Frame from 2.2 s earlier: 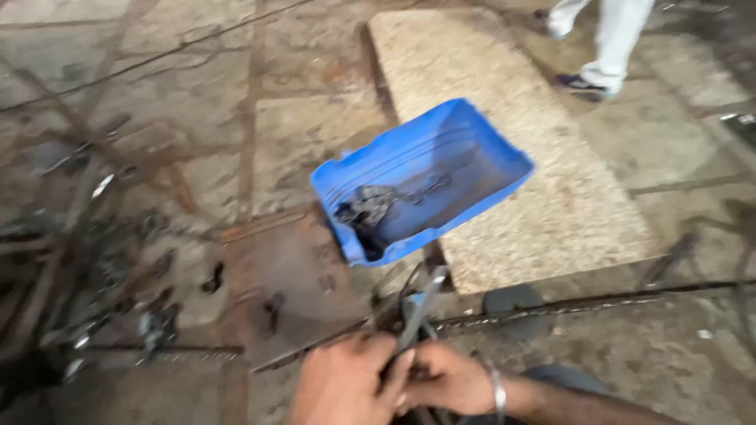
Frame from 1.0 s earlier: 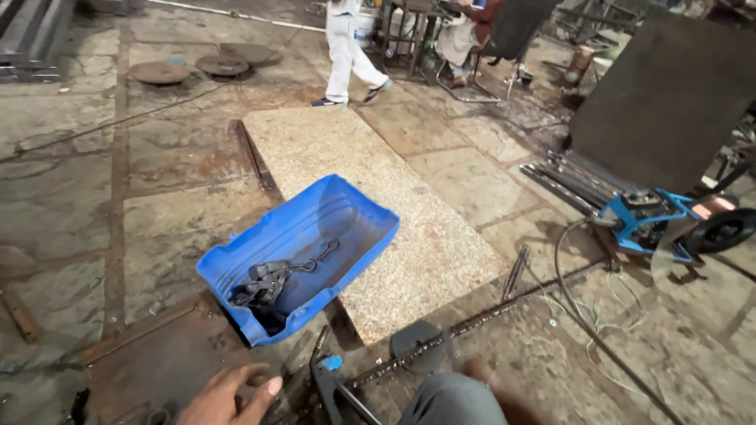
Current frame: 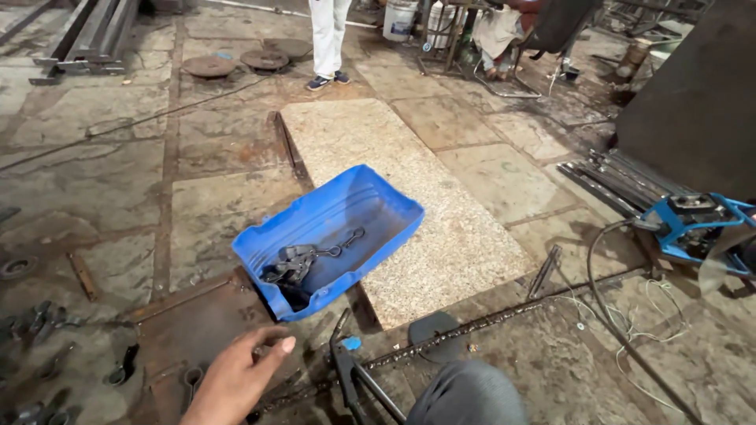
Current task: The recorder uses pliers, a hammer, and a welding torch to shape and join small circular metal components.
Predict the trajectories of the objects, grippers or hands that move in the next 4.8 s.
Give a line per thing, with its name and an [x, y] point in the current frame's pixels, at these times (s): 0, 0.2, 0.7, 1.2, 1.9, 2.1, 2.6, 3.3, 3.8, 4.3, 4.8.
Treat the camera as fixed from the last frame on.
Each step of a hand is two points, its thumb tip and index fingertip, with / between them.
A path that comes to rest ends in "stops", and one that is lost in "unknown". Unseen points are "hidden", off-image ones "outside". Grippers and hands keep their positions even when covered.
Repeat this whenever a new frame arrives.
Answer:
looped metal clamp: [193, 381] [193, 381] [193, 381] [193, 381] [193, 381] [193, 381] [193, 381] [193, 381] [193, 381] [193, 381] [132, 382]
left hand: [288, 345]/[281, 335] [286, 350]/[278, 347] [292, 348]/[281, 333] outside outside outside outside outside outside outside outside
right hand: [517, 299]/[511, 304] [523, 297]/[517, 302] [488, 295]/[481, 297] [493, 338]/[491, 341] outside outside outside outside outside outside [332, 364]/[341, 363]

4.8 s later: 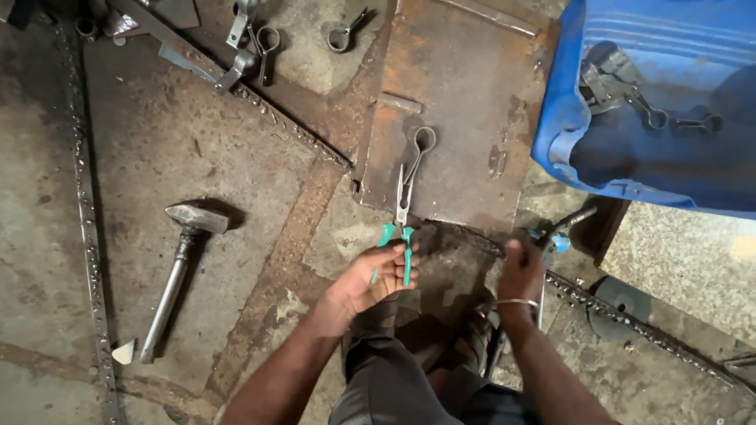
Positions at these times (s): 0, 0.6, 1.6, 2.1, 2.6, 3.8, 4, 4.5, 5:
green-handled long-nose pliers: [400, 220] [398, 222] [370, 225] [375, 228] [382, 229] [347, 167] [347, 152] stops
blue-headed hammer: [543, 283] [538, 292] [549, 292] [472, 200] [478, 223] [478, 205] [479, 203] [484, 152] [493, 140]
looped metal clamp: [422, 146] [415, 148] [376, 147] [377, 141] [386, 151] [391, 96] [402, 88] [403, 95] [393, 91]
left hand: [398, 247]/[416, 249] [394, 242]/[414, 252] [365, 251]/[391, 248] [376, 260]/[396, 244] [381, 266]/[398, 251] [348, 196]/[343, 200] [341, 178]/[331, 175] [337, 182]/[331, 175] [338, 186]/[332, 183]
right hand: [515, 243]/[517, 246] [522, 303]/[535, 306] [596, 339]/[609, 321] [465, 244]/[491, 227] [408, 158]/[383, 150] [466, 258]/[495, 244] [466, 260]/[496, 254] [469, 222]/[468, 229] [483, 220]/[478, 230]

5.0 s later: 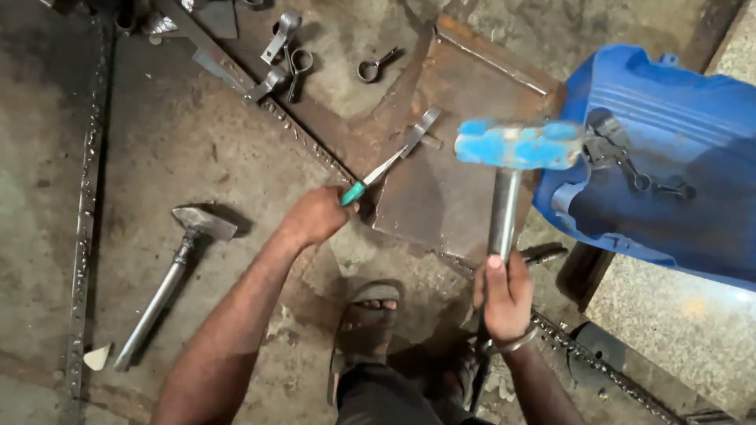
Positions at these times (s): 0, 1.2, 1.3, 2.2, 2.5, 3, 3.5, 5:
green-handled long-nose pliers: [367, 181] [391, 257] [393, 267] [392, 270] [391, 269] [398, 266] [395, 271] [387, 288]
blue-headed hammer: [509, 189] [491, 225] [499, 229] [653, 302] [434, 235] [473, 239] [499, 202] [488, 212]
black welding torch: [527, 262] [527, 262] [527, 262] [527, 262] [527, 262] [527, 262] [527, 262] [546, 326]
looped metal clamp: [421, 130] [422, 182] [425, 194] [424, 195] [427, 193] [431, 190] [421, 196] [416, 211]
left hand: [357, 208]/[349, 204] [382, 282]/[392, 292] [386, 289]/[395, 302] [389, 291]/[395, 303] [387, 291]/[392, 302] [394, 288]/[400, 299] [388, 293]/[398, 306] [383, 310]/[389, 322]
right hand: [495, 259]/[487, 268] [476, 277]/[476, 287] [491, 282]/[483, 299] [565, 324]/[544, 308] [460, 296]/[472, 309] [488, 290]/[501, 294] [505, 252]/[526, 243] [527, 335]/[529, 343]

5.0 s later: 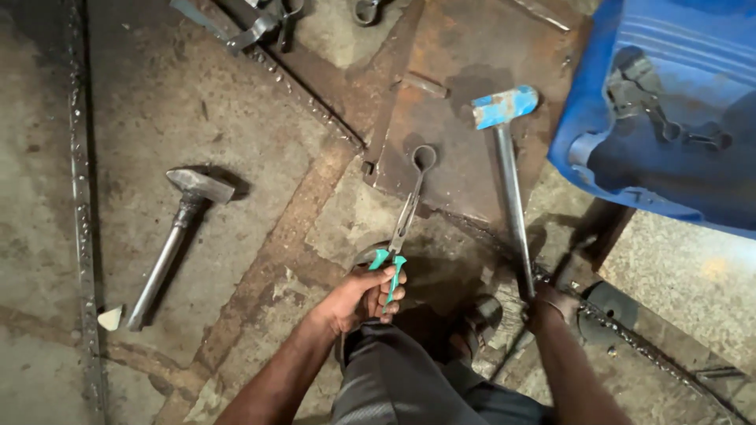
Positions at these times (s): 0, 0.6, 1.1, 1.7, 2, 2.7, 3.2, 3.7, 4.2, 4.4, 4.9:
black welding torch: [562, 279] [513, 271] [467, 260] [460, 255] [465, 253] [475, 256] [477, 257] [567, 260] [545, 251] [559, 244] [559, 244]
right hand: [539, 282]/[541, 289] [537, 300]/[520, 318] [496, 283]/[499, 306] [488, 278]/[490, 304] [489, 277]/[489, 298] [493, 279]/[490, 298] [493, 280]/[495, 304] [567, 280]/[566, 302] [555, 257]/[572, 250] [501, 245]/[515, 236] [500, 229]/[525, 230]

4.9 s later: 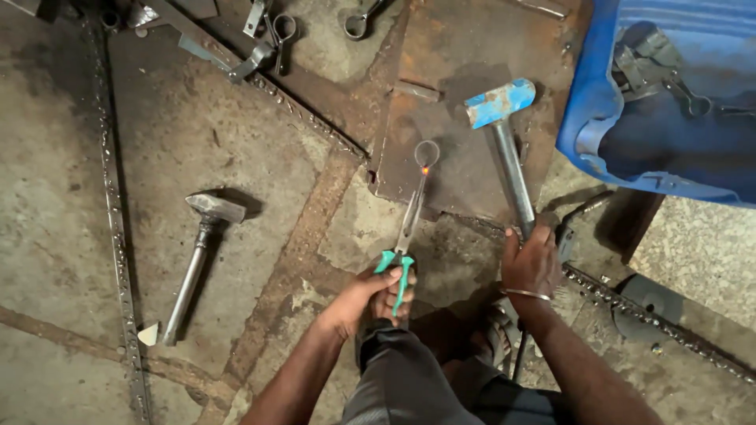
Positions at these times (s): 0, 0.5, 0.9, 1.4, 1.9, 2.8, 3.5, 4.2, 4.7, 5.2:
green-handled long-nose pliers: [400, 248] [371, 271] [325, 269] stops
blue-headed hammer: [507, 149] [511, 146] [509, 150] [510, 147] [508, 143] [555, 215] [483, 173] [511, 193] [478, 192] [473, 184]
looped metal clamp: [426, 159] [425, 162] [425, 162] [421, 160] [411, 183] [419, 156] [417, 158] outside stops
left hand: [397, 271]/[410, 276] [376, 294]/[371, 284] [386, 206]/[384, 175] [413, 143]/[406, 132] [394, 183]/[403, 152] [402, 176]/[393, 165] [399, 177]/[392, 160] [405, 182]/[372, 157] [368, 59]/[306, 16] [337, 273]/[312, 251]
right hand: [509, 229]/[535, 229] [511, 218]/[543, 202] [513, 217]/[537, 197] [514, 215]/[541, 197] [507, 209]/[534, 199] [510, 268]/[506, 269] [487, 243]/[494, 261] [493, 245]/[494, 257] [471, 244]/[484, 254] [466, 242]/[485, 250]

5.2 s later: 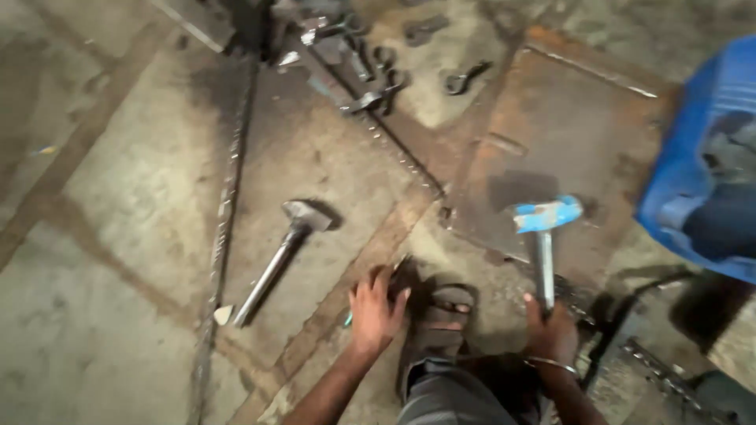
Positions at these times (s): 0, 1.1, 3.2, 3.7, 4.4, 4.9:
green-handled long-nose pliers: [378, 289] [378, 289] [378, 289] [389, 262] [463, 282] [477, 278]
blue-headed hammer: [545, 247] [601, 205] [596, 210] stops
looped metal clamp: hidden hidden hidden [665, 203] [535, 205] [534, 205]
left hand: [405, 292]/[388, 266] [390, 100]/[383, 83] [370, 296]/[360, 274] [383, 311]/[369, 286] [443, 304]/[446, 302] [452, 304]/[459, 297]
right hand: [529, 300]/[547, 313] [560, 269]/[607, 245] [676, 214]/[687, 204] [657, 213]/[664, 204] [524, 217]/[543, 196] [519, 218]/[530, 206]

